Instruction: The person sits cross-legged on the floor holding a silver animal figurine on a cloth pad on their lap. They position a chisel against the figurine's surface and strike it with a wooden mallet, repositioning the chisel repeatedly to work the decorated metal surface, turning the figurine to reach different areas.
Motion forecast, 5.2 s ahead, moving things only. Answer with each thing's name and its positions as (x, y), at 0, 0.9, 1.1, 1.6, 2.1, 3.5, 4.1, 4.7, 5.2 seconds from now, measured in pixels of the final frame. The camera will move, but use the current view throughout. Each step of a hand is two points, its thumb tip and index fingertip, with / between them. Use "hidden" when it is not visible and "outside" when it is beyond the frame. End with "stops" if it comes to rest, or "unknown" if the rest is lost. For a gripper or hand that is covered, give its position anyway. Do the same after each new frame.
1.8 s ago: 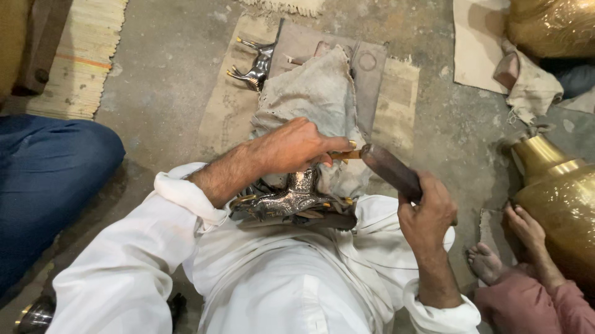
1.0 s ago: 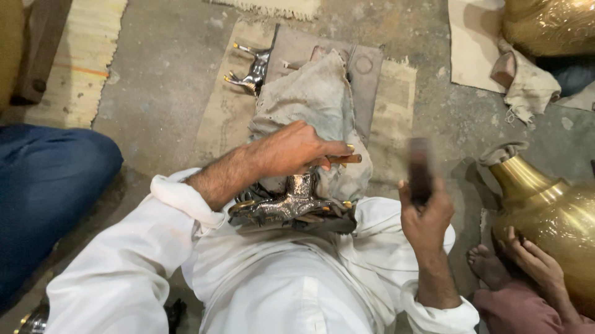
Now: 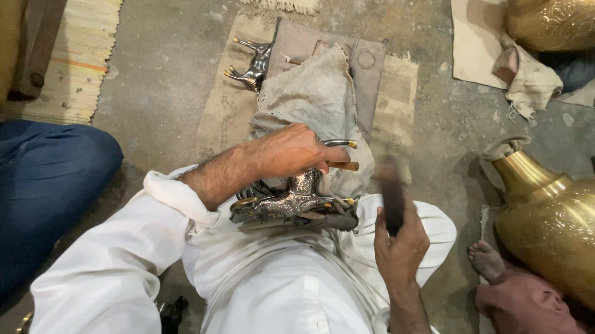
dark wooden mallet stick: (392, 199) (391, 195) (438, 212) (383, 190) (388, 138) (429, 119) (392, 141) (388, 118) (390, 86)
small brown-handled chisel: (338, 165) (338, 165) (339, 166) (306, 145) hidden (294, 148) (283, 131) (296, 140) (296, 138)
engraved silver ram figurine with curved horns: (299, 192) (303, 193) (303, 193) (305, 189) (309, 187) (309, 182) stops
left hand: (324, 170)/(350, 158) (325, 169)/(352, 158) (325, 171)/(349, 160) (316, 158)/(308, 136) (309, 158)/(297, 141) (303, 148)/(291, 137) (297, 143)/(286, 127) (304, 149)/(291, 133) (304, 148)/(292, 132)
right hand: (378, 209)/(398, 193) (391, 218)/(405, 193) (405, 207)/(428, 195) (365, 210)/(370, 194) (383, 136)/(381, 118) (414, 120)/(403, 106) (389, 159)/(396, 141) (381, 127)/(381, 101) (394, 101)/(382, 75)

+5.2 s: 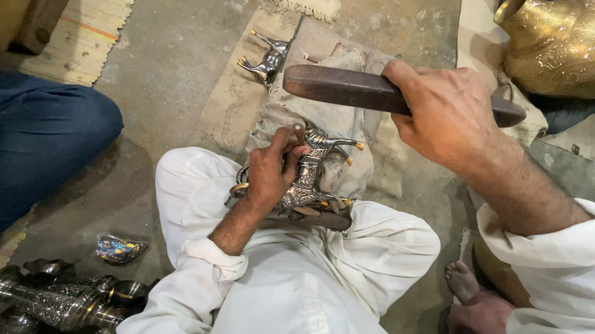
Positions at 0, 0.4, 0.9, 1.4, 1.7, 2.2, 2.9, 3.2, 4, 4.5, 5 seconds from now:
dark wooden mallet stick: (400, 96) (416, 99) (416, 95) (406, 130) (382, 243) hidden hidden hidden (348, 267) stops
small brown-handled chisel: (299, 135) (299, 135) (298, 135) (261, 122) (221, 124) hidden hidden hidden hidden hidden hidden
engraved silver ram figurine with curved horns: (306, 179) (305, 180) (305, 180) (306, 182) (306, 182) (301, 184) (298, 188) (296, 187) (299, 188) (304, 183) (299, 177)
frayed grey cloth: (325, 119) (325, 119) (325, 119) (325, 119) (325, 119) (325, 119) (325, 119) (310, 100) (329, 118) stops
left hand: (305, 146)/(296, 128) (303, 147)/(296, 130) (301, 146)/(295, 126) (275, 134)/(266, 118) (229, 136)/(223, 125) (265, 146)/(272, 137) (244, 155)/(256, 157) (200, 99)/(221, 98) (197, 176)/(201, 161) (245, 200)/(252, 186) (301, 130)/(315, 115)
right hand: (400, 112)/(392, 86) (407, 109)/(392, 90) (407, 100)/(394, 80) (399, 156)/(410, 146) (368, 233)/(373, 226) (337, 204)/(334, 199) (332, 207)/(333, 205) (330, 209)/(332, 206) (357, 212)/(357, 193) (347, 170)/(353, 149) (323, 202)/(327, 192)

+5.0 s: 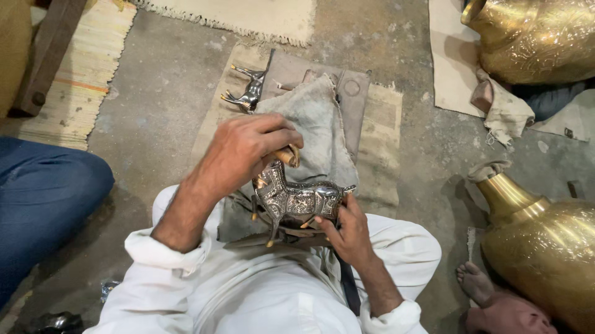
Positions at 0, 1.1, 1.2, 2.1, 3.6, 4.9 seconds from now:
engraved silver ram figurine with curved horns: (293, 198) (291, 186) (286, 193) (292, 192) (287, 195) (288, 204)
thin grey-brown strap: (302, 233) (302, 233) (302, 233) (292, 221) (295, 216) (263, 221)
left hand: (285, 154)/(296, 138) (273, 210)/(250, 179) (270, 224)/(251, 194) (277, 219)/(267, 204) (274, 225)/(268, 218) (197, 169)/(197, 160)
right hand: (320, 220)/(323, 209) (317, 208)/(319, 199) (315, 214)/(317, 209) (318, 219)/(320, 223) (314, 240)/(330, 243) (320, 234)/(330, 208)

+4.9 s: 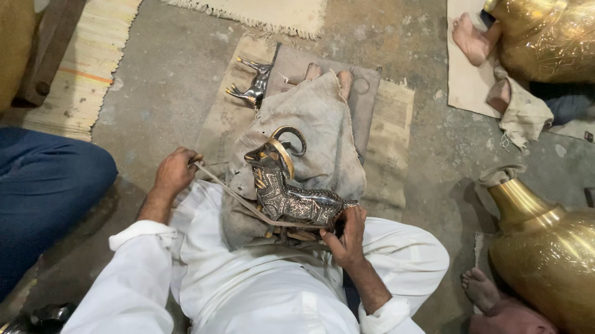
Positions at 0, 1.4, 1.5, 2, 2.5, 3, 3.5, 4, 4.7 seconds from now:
dark wooden mallet stick: (351, 293) (351, 293) (351, 293) (351, 293) (351, 293) (351, 293) (351, 293) (351, 293) (346, 274)
frayed grey cloth: (314, 132) (314, 132) (314, 132) (314, 132) (314, 132) (314, 132) (326, 137) (324, 130) (323, 129)
thin grey-brown strap: (265, 219) (273, 224) (273, 224) (271, 222) (272, 226) (292, 227) stops
left hand: (202, 162)/(201, 153) (276, 151)/(279, 149) (270, 146)/(276, 144) (256, 136)/(269, 134) (277, 159)/(281, 158) (249, 123)/(251, 126) (312, 89)/(297, 100) (293, 96)/(276, 77) (271, 173)/(269, 137)
right hand: (323, 233)/(334, 208) (327, 238)/(337, 210) (327, 239)/(336, 209) (327, 240)/(335, 208) (328, 241)/(335, 209) (325, 236)/(333, 209) (324, 232)/(331, 206) (319, 231)/(331, 207) (335, 264)/(349, 242)

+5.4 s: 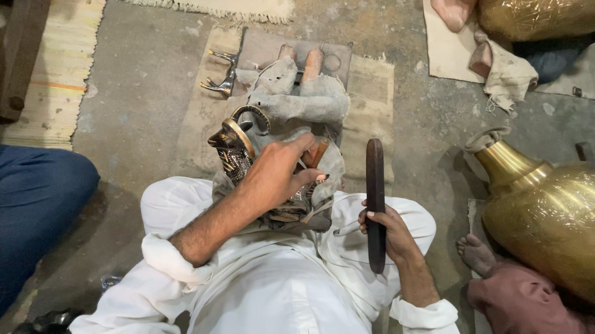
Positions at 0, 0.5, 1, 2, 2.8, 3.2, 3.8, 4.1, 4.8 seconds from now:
dark wooden mallet stick: (376, 206) (379, 197) (395, 187) (401, 194) (403, 169) (405, 162) (399, 168) (403, 167) (393, 161)
small brown-handled chisel: (316, 158) (331, 173) (335, 174) (339, 175) (325, 165) (328, 165) (329, 166) (329, 166) (315, 166)
engraved silver ram figurine with curved horns: (249, 171) (241, 163) (243, 162) (243, 158) (244, 164) (245, 162) (245, 163) stops
left hand: (324, 176)/(315, 152) (325, 188)/(330, 167) (328, 186)/(339, 167) (324, 185)/(340, 169) (323, 180)/(321, 158) (324, 180)/(322, 159) (323, 180)/(324, 161) (319, 180)/(324, 161) (315, 180)/(311, 163)
right hand: (370, 212)/(363, 205) (370, 212)/(367, 200) (400, 198)/(412, 178) (407, 204)/(420, 189) (392, 183)/(407, 167) (410, 181)/(410, 154) (411, 183)/(413, 158) (409, 182)/(417, 162) (389, 176)/(401, 154)

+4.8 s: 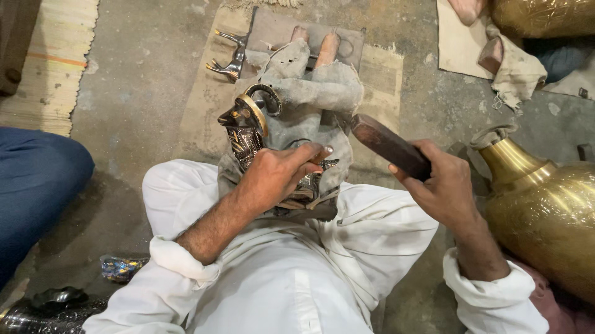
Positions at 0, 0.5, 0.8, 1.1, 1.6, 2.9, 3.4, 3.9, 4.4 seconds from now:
dark wooden mallet stick: (400, 153) (408, 149) (414, 155) (412, 146) (425, 150) (426, 158) (432, 156) (405, 154) (385, 164)
small brown-handled chisel: (321, 155) (322, 157) (320, 160) (324, 158) (309, 152) (311, 164) (314, 162) (301, 142) (335, 151)
engraved silver ram figurine with curved horns: (251, 153) (252, 152) (252, 152) (252, 152) (251, 150) (264, 154) (263, 151) (255, 142) (251, 142)
left hand: (320, 170)/(316, 152) (319, 168)/(316, 154) (316, 170)/(316, 155) (317, 170)/(321, 153) (314, 164)/(309, 146) (302, 175)/(313, 158) (304, 171)/(313, 155) (309, 155)/(299, 134) (326, 164)/(333, 143)
right hand: (393, 168)/(408, 147) (415, 159)/(415, 139) (416, 157)/(416, 142) (416, 158)/(418, 140) (419, 158)/(417, 136) (421, 157)/(414, 142) (430, 159)/(424, 139) (408, 170)/(413, 149) (378, 187)/(389, 176)

